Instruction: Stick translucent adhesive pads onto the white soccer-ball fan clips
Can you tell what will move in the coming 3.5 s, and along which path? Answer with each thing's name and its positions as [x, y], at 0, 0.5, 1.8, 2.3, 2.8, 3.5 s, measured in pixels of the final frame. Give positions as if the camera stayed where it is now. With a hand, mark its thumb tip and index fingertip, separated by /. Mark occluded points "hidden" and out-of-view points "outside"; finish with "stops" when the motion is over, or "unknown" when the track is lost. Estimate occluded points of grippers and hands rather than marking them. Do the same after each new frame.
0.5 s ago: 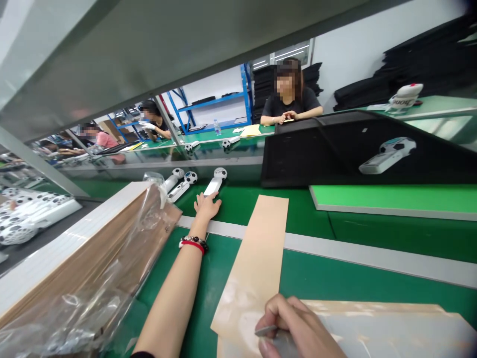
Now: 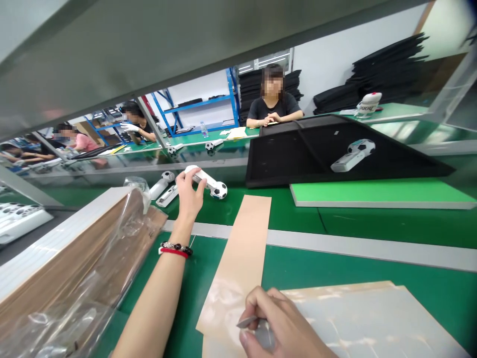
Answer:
white soccer-ball fan: [206, 182] hidden [294, 226] [296, 227] [298, 228] [329, 250]
translucent adhesive pad: [249, 321] [248, 315] [321, 250] [322, 250] [326, 250] [327, 262]
right hand: [254, 342]/[250, 324] [248, 334]/[249, 316] [326, 238]/[333, 254] [328, 239]/[337, 257] [348, 232]/[338, 237] [305, 271]/[294, 243]

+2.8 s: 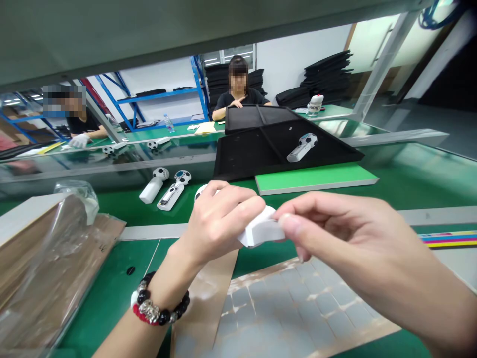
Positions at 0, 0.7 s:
white soccer-ball fan: [237, 215] [260, 232]
translucent adhesive pad: [267, 232] [268, 242]
left hand: [265, 214]/[262, 208] [284, 238]/[288, 196]
right hand: [282, 212]/[277, 218] [252, 254]/[244, 230]

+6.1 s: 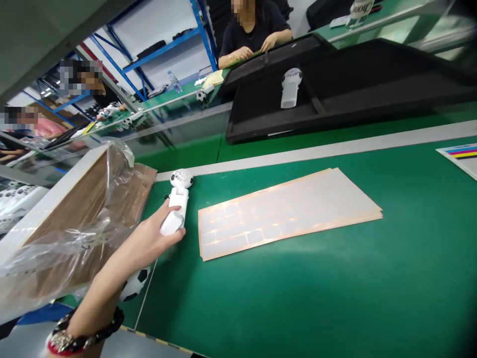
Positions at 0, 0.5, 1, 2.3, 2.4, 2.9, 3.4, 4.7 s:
white soccer-ball fan: [134, 283] [155, 210] hidden [303, 132] [293, 134] [271, 145] [272, 147] [281, 151]
white soccer-ball fan: [177, 202] [172, 188] stops
translucent adhesive pad: hidden hidden hidden hidden [400, 73] [286, 120] [282, 120] [277, 123]
left hand: [183, 225]/[177, 206] [180, 190]/[169, 152] unknown

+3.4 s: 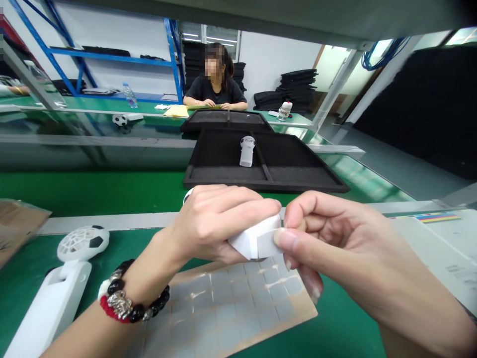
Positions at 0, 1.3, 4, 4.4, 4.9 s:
white soccer-ball fan: [242, 233] [248, 232] [224, 166] stops
white soccer-ball fan: [61, 288] [61, 288] [293, 280] [258, 246] [261, 256]
left hand: [267, 233]/[275, 216] [288, 264]/[290, 194] [298, 260]/[278, 243] [287, 238]/[267, 206] [309, 288]/[284, 242]
right hand: [271, 230]/[285, 242] [248, 254]/[257, 250] [304, 289]/[290, 272] [303, 290]/[295, 283] unknown

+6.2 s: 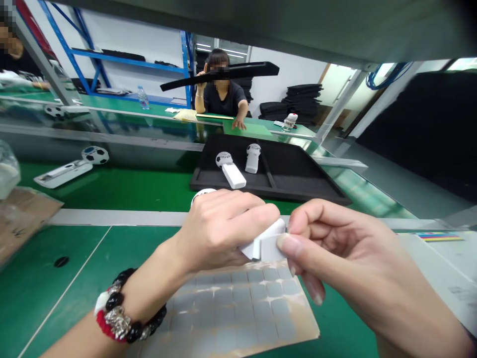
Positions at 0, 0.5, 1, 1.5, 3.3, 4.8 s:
white soccer-ball fan: [242, 231] [243, 231] [253, 246] [256, 245] [239, 163] [239, 163]
white soccer-ball fan: [73, 168] [73, 168] [73, 168] [73, 168] [149, 167] [260, 247]
translucent adhesive pad: [272, 248] [273, 247] [261, 259] [281, 218] hidden hidden
left hand: [288, 242]/[273, 223] [286, 240]/[272, 228] [293, 244]/[284, 215] [263, 234]/[263, 200] [142, 123]/[151, 125] [288, 261]/[272, 233]
right hand: [270, 245]/[291, 248] [269, 241]/[290, 245] [278, 226]/[258, 224] [262, 221]/[268, 227] [302, 291]/[297, 293] [274, 255]/[299, 257]

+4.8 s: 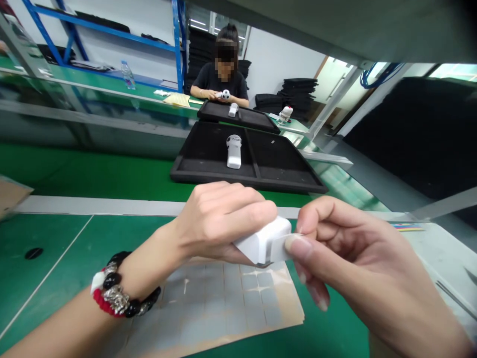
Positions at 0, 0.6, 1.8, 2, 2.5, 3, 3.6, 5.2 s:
white soccer-ball fan: [255, 237] [256, 238] [256, 239] [254, 233] [249, 231] [247, 225] [243, 217] [215, 180]
translucent adhesive pad: [281, 248] [279, 251] [277, 251] [274, 243] [269, 243] [263, 234] [260, 221] [346, 276]
left hand: [287, 250]/[271, 223] [287, 249]/[269, 223] [288, 251]/[269, 224] [286, 252]/[267, 220] [301, 256]/[285, 198] [296, 249]/[286, 192] [291, 246]/[277, 186] [242, 190]/[236, 171]
right hand: [274, 245]/[298, 246] [272, 253]/[299, 248] [273, 245]/[295, 252] [328, 198]/[315, 214] [290, 224]/[258, 199] [266, 253]/[265, 202] [266, 235]/[268, 198] [334, 266]/[320, 248]

